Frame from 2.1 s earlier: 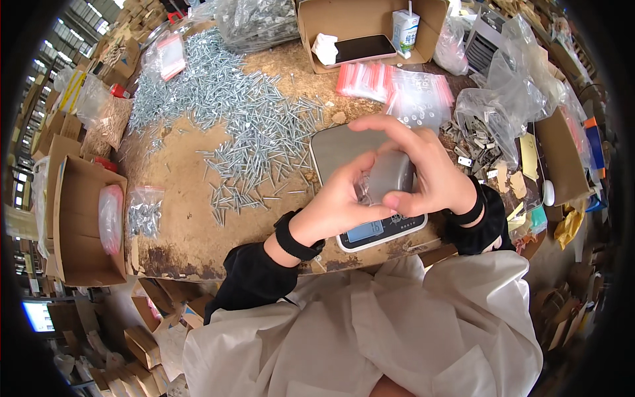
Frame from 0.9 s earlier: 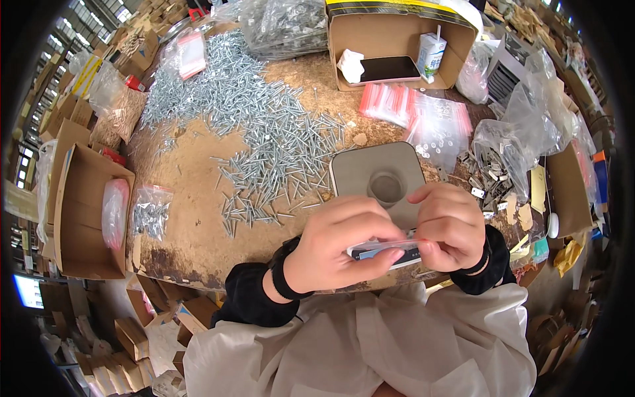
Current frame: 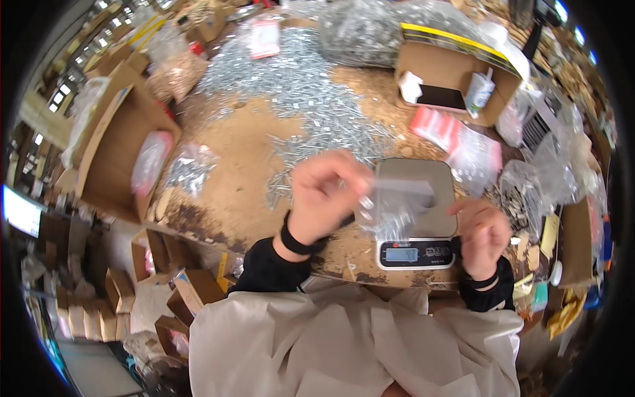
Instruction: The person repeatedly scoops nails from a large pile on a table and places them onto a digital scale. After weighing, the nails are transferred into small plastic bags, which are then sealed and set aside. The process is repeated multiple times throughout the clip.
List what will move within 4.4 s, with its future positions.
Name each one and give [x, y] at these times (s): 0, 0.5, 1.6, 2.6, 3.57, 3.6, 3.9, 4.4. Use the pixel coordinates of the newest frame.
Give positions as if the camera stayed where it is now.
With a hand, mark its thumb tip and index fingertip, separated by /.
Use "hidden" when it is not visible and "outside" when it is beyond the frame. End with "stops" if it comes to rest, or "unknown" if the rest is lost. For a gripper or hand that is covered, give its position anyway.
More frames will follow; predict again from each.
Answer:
small clear zip bag: [393, 210] [197, 169] stops
handful of silver nails: hidden hidden hidden [333, 148] [422, 192] [422, 194] [422, 202] [420, 201]
left hand: [355, 185]/[353, 188] [220, 161]/[211, 143] [325, 147]/[330, 135] [330, 160]/[331, 144] [413, 193]/[421, 176] [414, 197]/[422, 183] [417, 201]/[421, 189] [350, 124]/[350, 118]
right hand: [477, 225]/[470, 232] [444, 195]/[451, 195] [416, 215]/[419, 172] [416, 213]/[420, 172] [410, 223]/[418, 183] [410, 222]/[419, 183] [409, 221]/[416, 176] [502, 221]/[511, 200]

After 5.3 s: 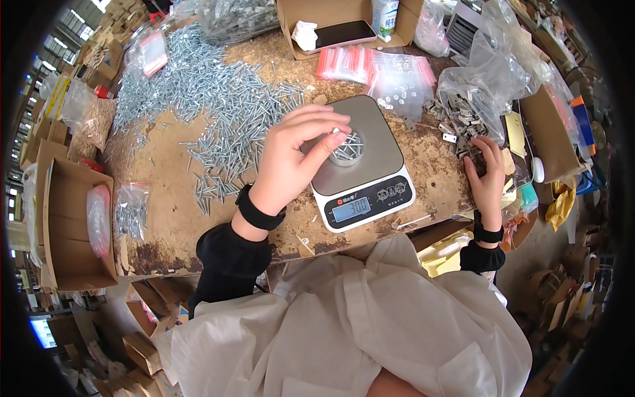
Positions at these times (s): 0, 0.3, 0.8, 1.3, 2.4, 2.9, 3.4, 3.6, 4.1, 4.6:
small clear zip bag: hidden hidden hidden hidden hidden hidden [393, 82] [392, 88] [397, 77] [339, 143]
small metal plates: hidden hidden hidden [502, 136] [381, 94] [347, 149] [347, 149] [347, 149] [347, 149] hidden
single silver nail: [336, 131] [241, 99] [204, 91] hidden hidden hidden hidden hidden hidden hidden
left hand: [341, 136]/[344, 130] [253, 99]/[259, 95] [212, 94]/[210, 89] [223, 101]/[204, 80] [306, 111]/[303, 104] [213, 105]/[209, 101] [215, 106]/[202, 93] [224, 107]/[217, 96] [286, 131]/[273, 103] [324, 152]/[325, 150]
right hand: [470, 158]/[476, 141] [469, 158]/[470, 144] [468, 153]/[469, 144] [510, 133]/[504, 124] [388, 80]/[362, 54] [371, 103]/[342, 84] [418, 80]/[412, 72] [398, 106]/[400, 97] [387, 100]/[391, 92] [359, 172]/[337, 158]

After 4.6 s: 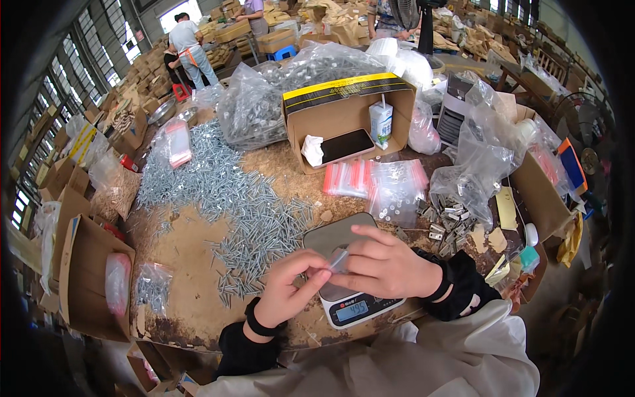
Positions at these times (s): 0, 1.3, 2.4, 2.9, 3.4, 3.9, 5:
small clear plastic cup: [340, 255] [340, 255] [361, 258] [363, 274] [356, 248] [351, 257] [351, 257]
small clear zip bag: [338, 263] [340, 311] [332, 264] [348, 281] [333, 276] [372, 290] [360, 308]
handful of silver nails: [344, 260] [344, 260] [359, 259] [347, 283] [333, 284] [363, 297] [359, 312]
left hand: [327, 270]/[328, 267] [338, 300]/[336, 310] [342, 280]/[342, 246] [372, 304]/[375, 260] [354, 308]/[346, 263] [363, 313]/[362, 277] [343, 301]/[338, 302]
right hand: [355, 284]/[337, 276] [348, 320]/[349, 307] [370, 276]/[340, 216] [364, 299]/[337, 229] [359, 265]/[339, 223] [360, 305]/[368, 295] [359, 306]/[366, 302]

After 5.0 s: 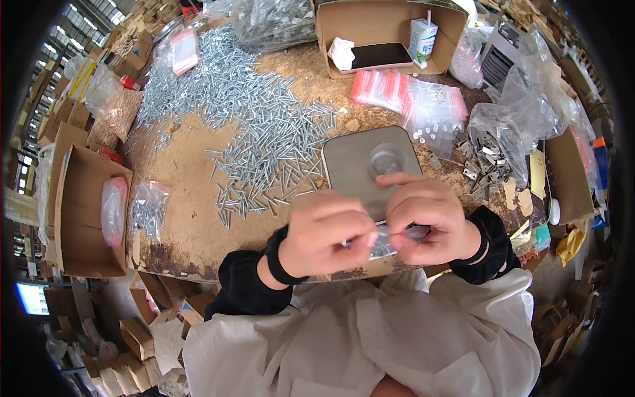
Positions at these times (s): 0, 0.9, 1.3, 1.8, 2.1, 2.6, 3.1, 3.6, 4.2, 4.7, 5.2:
small clear zip bag: [381, 241] [148, 209] stops
handful of silver nails: [381, 246] [147, 214] stops
handful of silver nails: hidden hidden hidden [247, 157] [242, 154] [320, 135] [373, 177] stops
left hand: [371, 230]/[365, 230] [188, 180]/[183, 175] [269, 164]/[259, 144] [259, 167]/[245, 150] [251, 159]/[247, 147] [336, 142]/[332, 127] [367, 165]/[369, 156] [282, 134]/[273, 124] [276, 149]/[266, 142] stops
right hand: [390, 238]/[400, 235] [399, 191]/[406, 191] [404, 173]/[407, 172] [407, 163]/[411, 161] [406, 160]/[410, 154] [382, 195]/[371, 151] [379, 203]/[376, 161] [472, 159]/[482, 149] [483, 168]/[486, 167] [493, 170]/[496, 166] [471, 174]/[476, 172]

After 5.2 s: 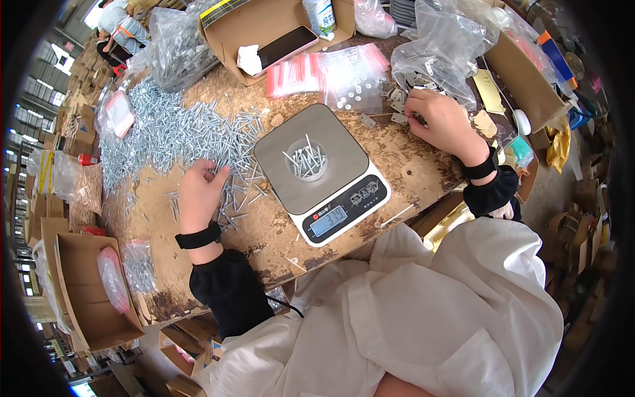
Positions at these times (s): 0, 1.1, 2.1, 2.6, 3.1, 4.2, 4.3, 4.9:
small clear zip bag: [351, 79] hidden [305, 161] [300, 166] [321, 220] [289, 214] [286, 214] [251, 166]
small metal plates: [418, 118] [307, 169] stops
left hand: [225, 169]/[212, 168] [229, 168]/[215, 169] [322, 190]/[306, 178] [306, 184]/[299, 188] [315, 188]/[318, 202] [332, 229]/[320, 170] [329, 229]/[318, 174] [262, 170]/[254, 139]
right hand: [413, 119]/[417, 115] [310, 122]/[317, 113] [324, 180]/[328, 165] [321, 177]/[308, 156] [320, 200]/[298, 191] [338, 243]/[330, 216] [338, 241]/[326, 216] [335, 176]/[278, 118]

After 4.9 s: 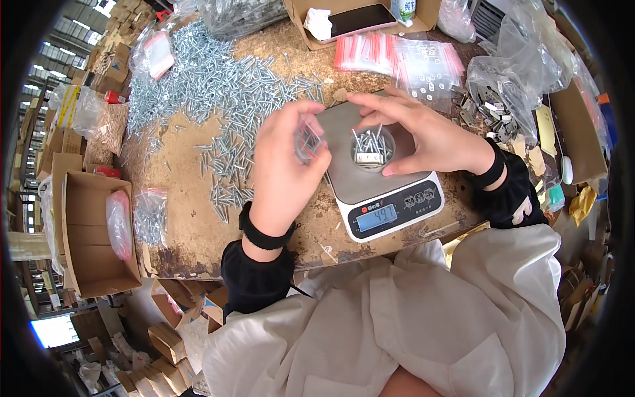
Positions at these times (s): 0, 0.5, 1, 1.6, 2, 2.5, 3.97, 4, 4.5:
small clear plastic cup: [372, 149] [397, 165] [416, 132] [393, 133] [381, 134] stops
small clear zip bag: [309, 139] [369, 174] [378, 176] [358, 191] [405, 188] [405, 212] [148, 220] stops
handful of silver nails: [370, 145] [376, 170] [379, 176] [360, 198] hidden hidden [148, 227] stops
left hand: [317, 144]/[318, 109] [406, 201]/[399, 146] [402, 199]/[399, 160] [399, 217]/[354, 95] [395, 201]/[387, 184] [394, 210]/[388, 206] [232, 153]/[224, 135] [249, 147]/[239, 128] [274, 132]/[262, 128]
right hand: [392, 172]/[351, 94] [394, 200]/[368, 110] [424, 127]/[378, 89] [380, 215]/[375, 183] [407, 193]/[415, 183] [399, 207]/[405, 197] [397, 148]/[418, 148] [397, 146]/[416, 147] [394, 142]/[416, 143]

